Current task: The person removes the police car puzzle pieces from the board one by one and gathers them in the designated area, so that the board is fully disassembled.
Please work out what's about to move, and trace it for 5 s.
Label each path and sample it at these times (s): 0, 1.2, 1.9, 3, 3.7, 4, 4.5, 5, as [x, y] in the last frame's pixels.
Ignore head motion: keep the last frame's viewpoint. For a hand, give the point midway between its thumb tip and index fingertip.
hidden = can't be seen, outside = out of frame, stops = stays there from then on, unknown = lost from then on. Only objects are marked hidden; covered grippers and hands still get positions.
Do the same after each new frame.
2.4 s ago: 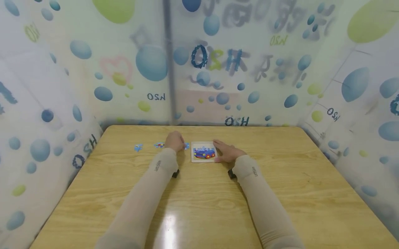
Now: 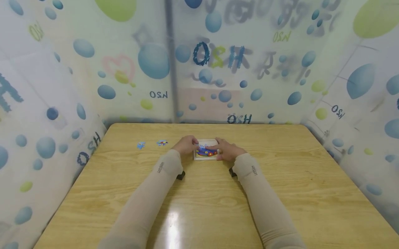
dark blue puzzle piece: [199, 149] [199, 150] [199, 149] [191, 143] [187, 143] [186, 143] [183, 144] [175, 145]
left hand: [196, 146] [193, 146] [193, 147] [185, 140] [181, 140] [180, 140] [176, 141] [169, 143]

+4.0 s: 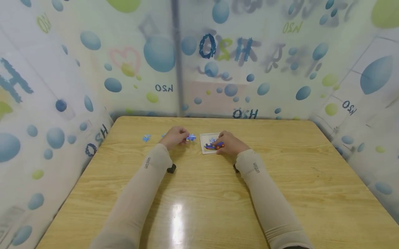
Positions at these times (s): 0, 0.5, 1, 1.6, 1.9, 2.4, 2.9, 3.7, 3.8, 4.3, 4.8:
dark blue puzzle piece: [191, 138] [187, 138] [179, 140] [171, 141] [162, 144] [151, 146] [145, 150] stops
left hand: [185, 135] [181, 136] [173, 137] [165, 138] [156, 140] [146, 144] [139, 147] [138, 149] [138, 148] [159, 141] [187, 144]
right hand: [210, 149] [212, 148] [216, 143] stops

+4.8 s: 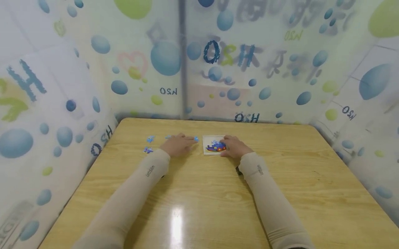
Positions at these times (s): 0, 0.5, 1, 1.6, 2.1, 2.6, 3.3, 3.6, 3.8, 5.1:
left hand: [190, 145] [188, 144] [187, 140] [205, 142] [209, 143] [212, 146] [211, 146] [212, 148] [212, 148] [213, 143]

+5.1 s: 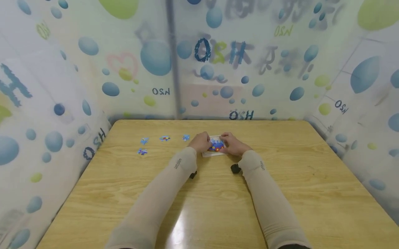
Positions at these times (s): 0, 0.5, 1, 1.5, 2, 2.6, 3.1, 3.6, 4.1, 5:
blue and white puzzle piece: [213, 142] [214, 141] [214, 140] [203, 137] [186, 139] [167, 144] [163, 150] stops
left hand: [207, 142] [210, 140] [209, 139] [199, 136] [181, 137] [163, 142] [159, 149] [157, 148] [154, 146] [157, 152]

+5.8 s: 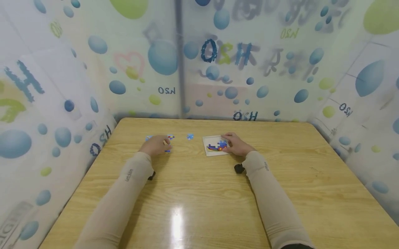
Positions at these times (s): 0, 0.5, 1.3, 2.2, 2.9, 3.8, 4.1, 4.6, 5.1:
light blue puzzle piece: [222, 144] [222, 144] [222, 144] [222, 144] [224, 145] [226, 144] [225, 144] [221, 140] [212, 142]
left hand: [167, 146] [183, 147] [202, 150] [206, 143] [216, 146] [218, 144] [220, 142] [217, 139] [207, 139]

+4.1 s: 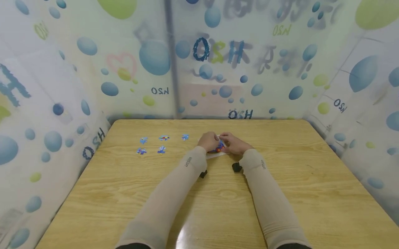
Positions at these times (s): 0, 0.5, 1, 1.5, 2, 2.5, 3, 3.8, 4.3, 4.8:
light blue puzzle piece: [220, 143] [216, 140] [207, 142] [193, 144] [184, 148] [184, 149] [184, 149] [184, 149] [185, 150] hidden
left hand: [215, 141] [211, 138] [201, 139] [188, 142] [178, 146] [179, 147] [179, 147] [178, 148] [187, 142] [201, 150]

